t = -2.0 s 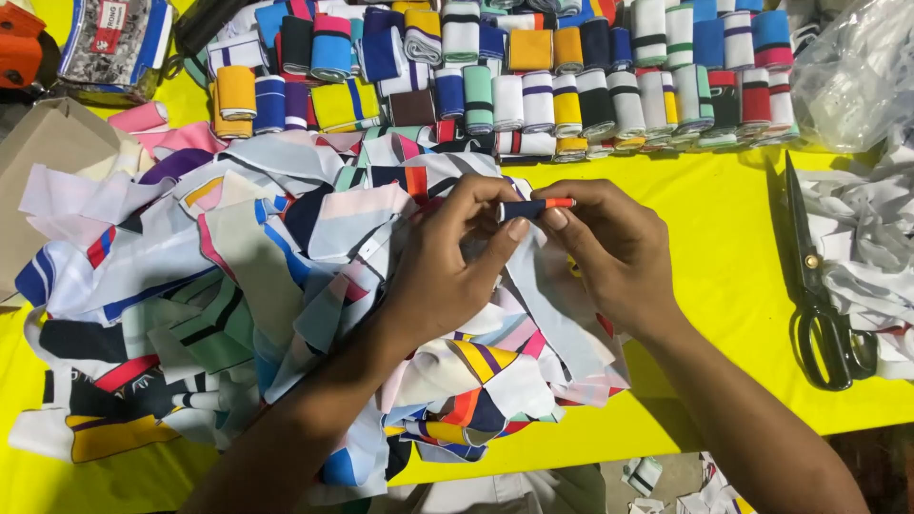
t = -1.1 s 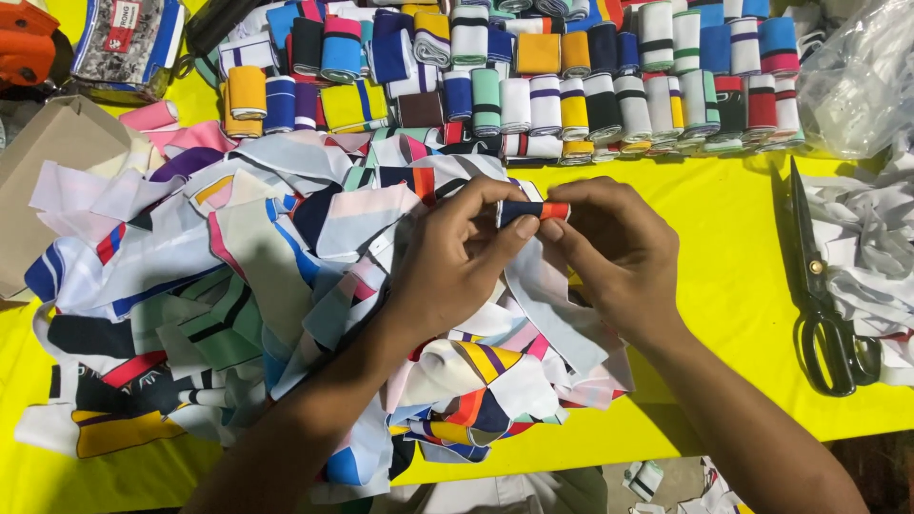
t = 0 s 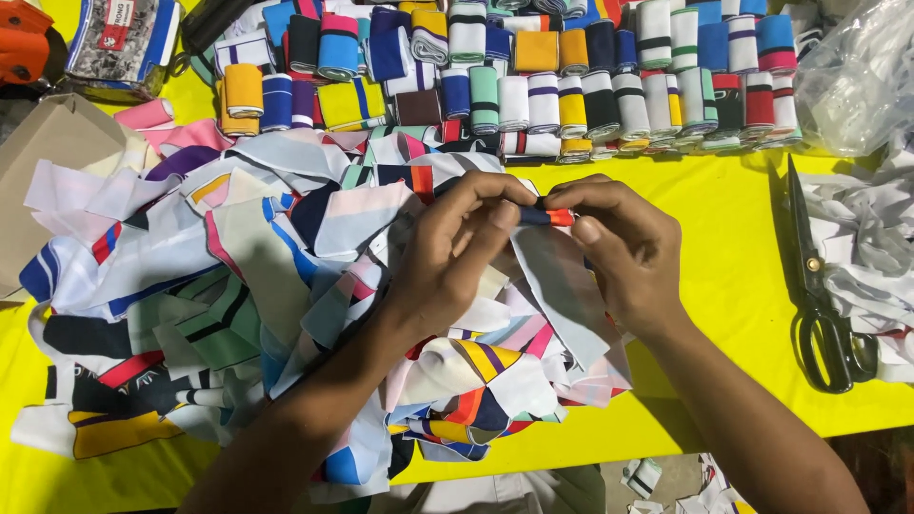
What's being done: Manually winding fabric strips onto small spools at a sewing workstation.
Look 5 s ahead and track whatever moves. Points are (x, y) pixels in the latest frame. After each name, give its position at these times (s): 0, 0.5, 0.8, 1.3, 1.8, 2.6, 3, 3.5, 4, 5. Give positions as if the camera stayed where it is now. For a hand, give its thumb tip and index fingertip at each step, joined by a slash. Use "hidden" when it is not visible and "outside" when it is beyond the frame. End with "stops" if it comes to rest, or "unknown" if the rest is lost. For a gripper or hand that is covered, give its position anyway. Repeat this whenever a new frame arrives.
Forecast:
left hand: (505, 209)/(529, 195) (526, 220)/(529, 203) (520, 220)/(525, 205) (517, 221)/(523, 203) (500, 226)/(528, 214) (528, 224)/(528, 203) (533, 234)/(534, 210) (528, 229)/(528, 201) (536, 241)/(523, 187) (522, 216)/(524, 197)
right hand: (581, 223)/(555, 203) (549, 214)/(539, 194) (547, 213)/(538, 196) (548, 227)/(540, 203) (567, 226)/(559, 206) (551, 220)/(546, 195) (560, 220)/(555, 198) (556, 225)/(557, 192) (554, 218)/(557, 175) (571, 215)/(554, 202)

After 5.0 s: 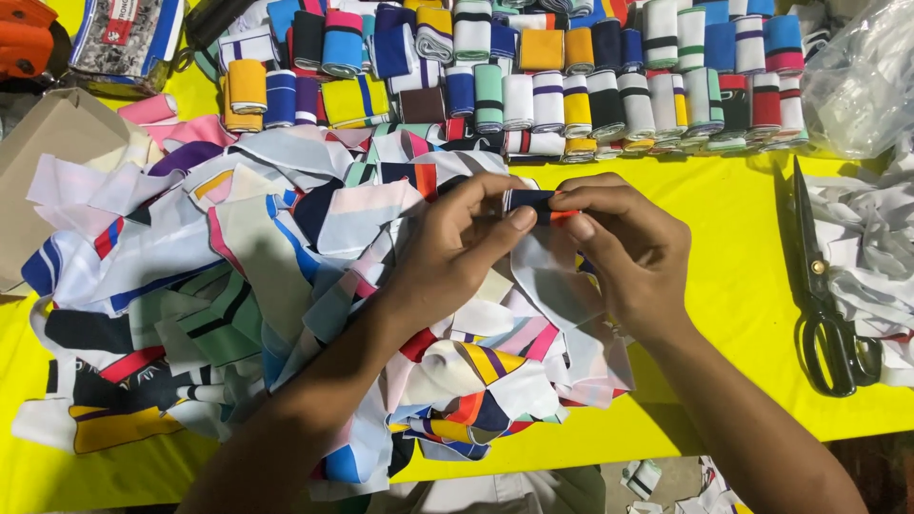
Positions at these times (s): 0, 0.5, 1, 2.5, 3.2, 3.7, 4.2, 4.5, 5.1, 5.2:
left hand: (526, 215)/(528, 196) (540, 227)/(530, 172) (525, 225)/(515, 198) (531, 217)/(529, 207) (527, 221)/(525, 190) (525, 216)/(524, 180) (535, 226)/(537, 195) (550, 247)/(531, 176) (529, 231)/(526, 196) (531, 228)/(532, 198)
right hand: (575, 215)/(558, 201) (549, 226)/(535, 208) (560, 214)/(551, 190) (558, 221)/(548, 195) (568, 213)/(562, 184) (558, 219)/(553, 179) (556, 221)/(549, 199) (544, 232)/(538, 210) (556, 218)/(554, 195) (556, 218)/(553, 190)

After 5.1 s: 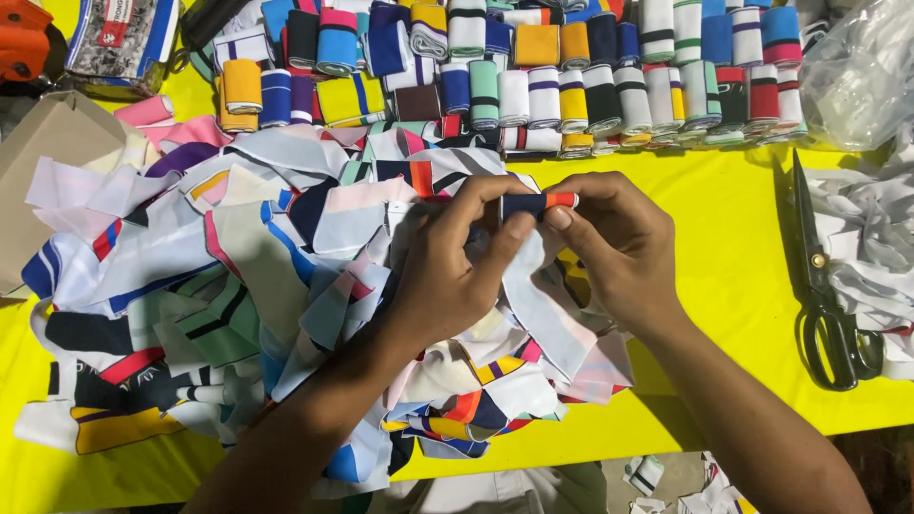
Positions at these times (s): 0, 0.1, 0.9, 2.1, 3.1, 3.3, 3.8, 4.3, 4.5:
left hand: (525, 226)/(522, 192) (526, 224)/(528, 193) (526, 220)/(523, 199) (517, 219)/(519, 202) (519, 219)/(518, 199) (514, 207)/(514, 191) (517, 217)/(525, 195) (485, 214)/(525, 193) (525, 224)/(519, 176)
right hand: (553, 214)/(551, 191) (553, 214)/(549, 186) (553, 213)/(547, 193) (560, 217)/(554, 197) (556, 214)/(546, 188) (554, 214)/(546, 157) (555, 218)/(547, 186) (575, 211)/(558, 185) (556, 208)/(555, 179)

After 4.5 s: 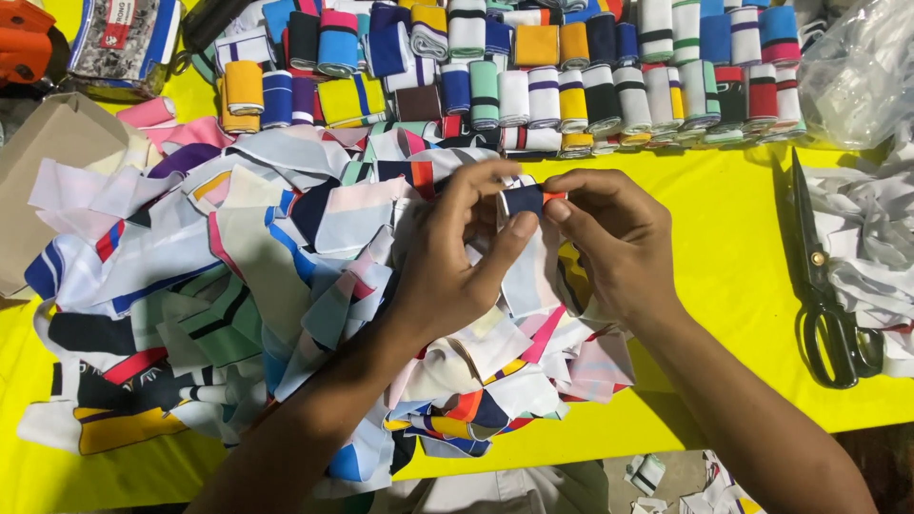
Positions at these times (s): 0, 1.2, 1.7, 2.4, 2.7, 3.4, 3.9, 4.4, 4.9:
left hand: (523, 223)/(517, 176) (514, 211)/(528, 188) (514, 214)/(514, 193) (517, 213)/(525, 193) (513, 208)/(525, 184) (511, 207)/(522, 190) (544, 230)/(523, 183) (517, 226)/(518, 182) (515, 213)/(514, 189)

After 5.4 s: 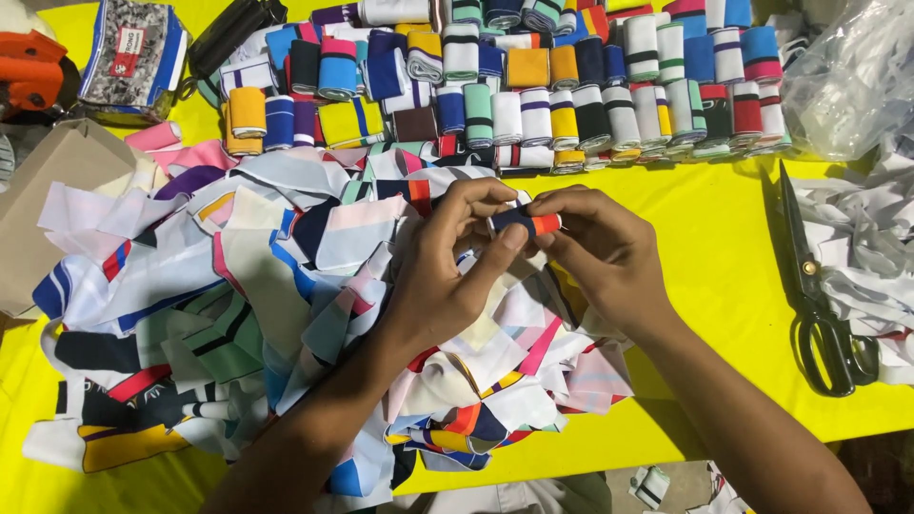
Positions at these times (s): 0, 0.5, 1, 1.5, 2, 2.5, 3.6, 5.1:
navy and red fabric strip roll: (524, 223) (527, 220) (573, 182) (614, 49) (615, 52) (622, 56) (625, 63) (611, 56)
left hand: (510, 230)/(510, 196) (517, 228)/(515, 208) (540, 241)/(533, 195) (610, 141)/(604, 80) (629, 140)/(608, 78) (629, 130)/(620, 58) (631, 120)/(622, 75) (498, 293)/(496, 263)
right hand: (539, 235)/(537, 204) (542, 233)/(540, 192) (590, 183)/(594, 152) (622, 29)/(607, 16) (616, 45)/(612, 23) (634, 77)/(629, 48) (632, 84)/(631, 48) (754, 130)/(698, 148)

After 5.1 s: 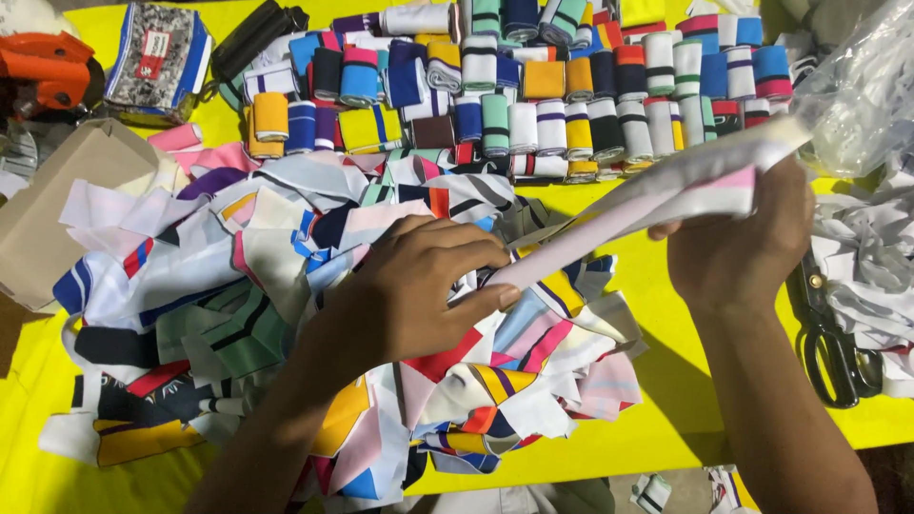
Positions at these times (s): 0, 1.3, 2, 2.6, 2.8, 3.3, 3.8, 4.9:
pink and white fabric strip: (650, 203) (601, 238) (563, 231) (540, 244) (494, 267) (524, 237) (570, 254) (548, 256)
left hand: (513, 300)/(511, 270) (537, 314)/(538, 297) (558, 191)/(564, 121) (532, 192)/(513, 96) (510, 155)/(487, 83) (573, 329)/(555, 301) (627, 354)/(565, 283) (550, 200)/(565, 165)
right hand: (767, 148)/(711, 163) (656, 205)/(636, 193) (588, 312)/(556, 321) (577, 370)/(541, 398) (566, 414)/(555, 436) (587, 233)/(530, 261) (582, 237)/(555, 214) (540, 285)/(526, 283)

